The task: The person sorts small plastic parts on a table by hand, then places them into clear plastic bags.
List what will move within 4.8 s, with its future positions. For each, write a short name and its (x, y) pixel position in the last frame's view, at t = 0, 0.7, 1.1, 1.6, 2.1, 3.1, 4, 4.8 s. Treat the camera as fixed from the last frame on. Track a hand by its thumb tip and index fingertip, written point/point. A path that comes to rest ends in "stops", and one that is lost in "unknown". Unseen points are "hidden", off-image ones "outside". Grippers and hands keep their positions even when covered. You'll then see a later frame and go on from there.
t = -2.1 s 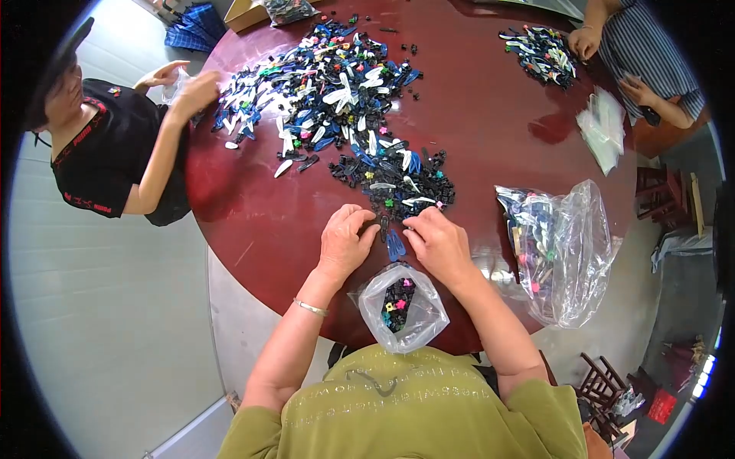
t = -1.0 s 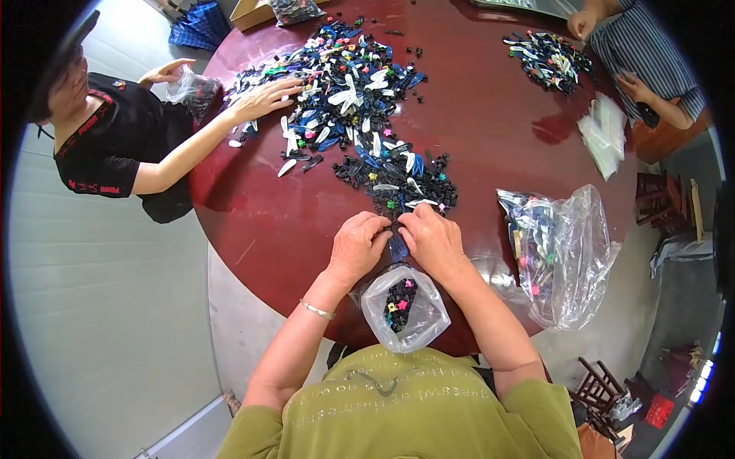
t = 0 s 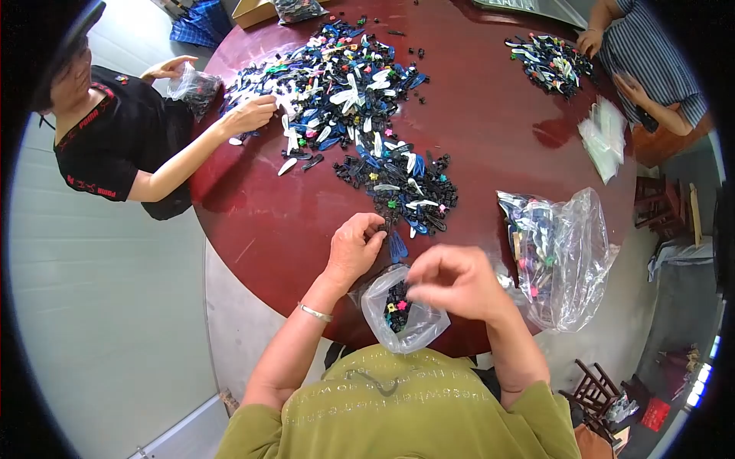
bunch of black, blue and white hair clips: (405, 203) (405, 203) (405, 203) (410, 203) (390, 223) (389, 215) (387, 219) (389, 203)
small black claw clip: hidden (394, 223) (408, 291) hidden hidden hidden hidden hidden
left hand: (382, 235)/(379, 223) (379, 230)/(378, 221) (379, 226)/(377, 214) (375, 206)/(363, 185) (383, 209)/(382, 186) (378, 244)/(347, 196) (386, 280)/(346, 214) (400, 239)/(361, 185)
right hand: (410, 292)/(415, 280) (397, 227)/(403, 224) (414, 300)/(414, 282) (452, 215)/(460, 188) (401, 222)/(394, 193) (407, 243)/(420, 210) (392, 262)/(410, 254) (396, 214)/(403, 196)

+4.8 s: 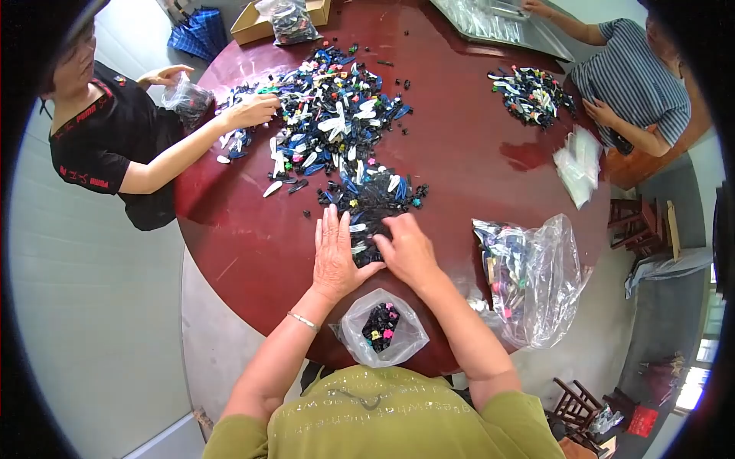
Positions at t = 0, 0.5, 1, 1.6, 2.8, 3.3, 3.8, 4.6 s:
bunch of black, blue and white hair clips: (370, 229) (363, 216) (357, 230) stops
left hand: (379, 263)/(344, 211) (375, 251)/(340, 208) (364, 265)/(327, 223) (351, 273)/(333, 237) (352, 263)/(349, 258) (347, 263)/(347, 255) (345, 263)/(345, 255) (341, 259)/(341, 249)
right hand: (376, 240)/(383, 222) (384, 208)/(395, 183) (423, 257)/(427, 242) (396, 261)/(398, 254) (392, 261)/(396, 261) (382, 265)/(382, 259) (382, 268)/(385, 261) (364, 263)/(364, 251)

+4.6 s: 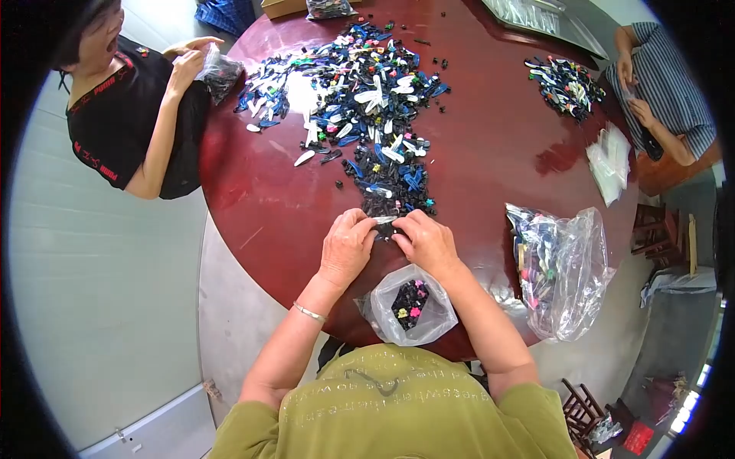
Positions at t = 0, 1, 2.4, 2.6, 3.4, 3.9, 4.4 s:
green flower hair clip: hidden hidden (367, 244) (366, 243) (376, 225) (385, 226) (385, 226)
small black claw clip: hidden hidden hidden hidden (399, 221) (421, 245) hidden
left hand: (372, 233)/(373, 222) (375, 245)/(375, 226) (371, 248)/(371, 236) (371, 247)/(369, 237) (367, 239)/(365, 224) (372, 240)/(371, 224) (377, 243)/(376, 225)
right hand: (396, 238)/(397, 226) (412, 244)/(413, 238) (389, 245)/(395, 236) (402, 245)/(407, 236) (402, 226)/(403, 221) (421, 252)/(424, 245) (443, 210)/(445, 200)

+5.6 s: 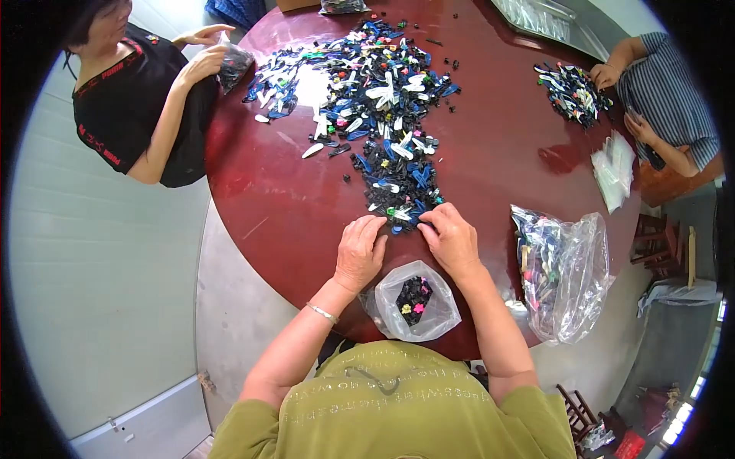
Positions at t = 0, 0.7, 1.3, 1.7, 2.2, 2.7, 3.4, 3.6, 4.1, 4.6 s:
green flower hair clip: (390, 211) (390, 211) (390, 211) (390, 211) (390, 211) (395, 220) (397, 226) (397, 227) (426, 287) (414, 299)
bunch of black, blue and white hair clips: (402, 199) (402, 199) (411, 207) (410, 212) (414, 215) (410, 205) stops
small black claw clip: hidden hidden hidden hidden (410, 240) (443, 242) hidden hidden hidden hidden
left hand: (382, 239)/(382, 219) (349, 203)/(341, 181) (378, 198)/(381, 187) (382, 205)/(392, 197) (393, 247)/(386, 215) (390, 244)/(384, 213) (382, 242)/(382, 220) stops
right hand: (424, 226)/(424, 218) (441, 234)/(442, 231) (428, 233)/(439, 215) (421, 228)/(435, 208) (413, 247)/(420, 240) (439, 248)/(445, 240) (400, 234)/(402, 224) (399, 233)/(403, 225) (429, 295)/(431, 283) (415, 239)/(417, 227)

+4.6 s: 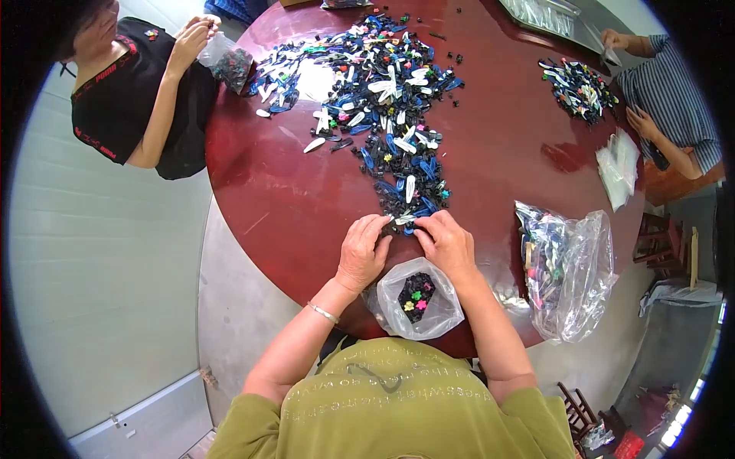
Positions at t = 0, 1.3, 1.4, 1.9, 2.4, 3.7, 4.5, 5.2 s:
right hand: (418, 234)/(420, 223) (424, 228)/(427, 221) (431, 229)/(436, 221) (426, 236)/(428, 229) (417, 234)/(420, 226) (433, 276)/(430, 264) (442, 266)/(441, 252) (407, 243)/(410, 232)

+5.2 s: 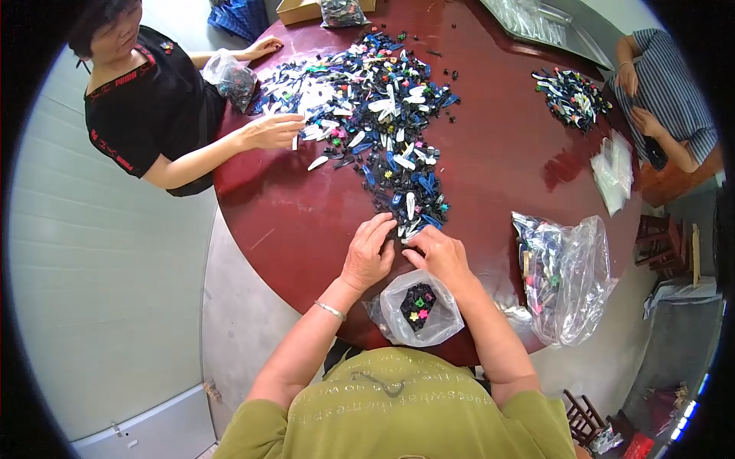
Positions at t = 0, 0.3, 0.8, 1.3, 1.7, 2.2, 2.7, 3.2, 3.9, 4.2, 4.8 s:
small open clear plastic bag: (419, 308) (419, 308) (419, 308) (419, 308) (419, 308) (419, 308) (419, 308) (415, 309) (403, 316) (407, 310) (407, 310)
left hand: (386, 243)/(393, 221) (389, 234)/(384, 206) (406, 237)/(405, 209) (402, 242)/(397, 209) (396, 235)/(389, 211) (382, 241)/(375, 219) (391, 251)/(381, 224) (393, 264)/(380, 229) (380, 263)/(378, 228) (381, 256)/(380, 223) (380, 256)/(378, 231)
right hand: (408, 255)/(411, 245) (432, 263)/(435, 256) (434, 214)/(440, 202) (422, 218)/(422, 208) (439, 200)/(445, 190) (438, 222)/(440, 209) (419, 246)/(423, 232) (416, 272)/(414, 268) (407, 270)/(403, 268) (434, 248)/(438, 243) (427, 284)/(434, 276)

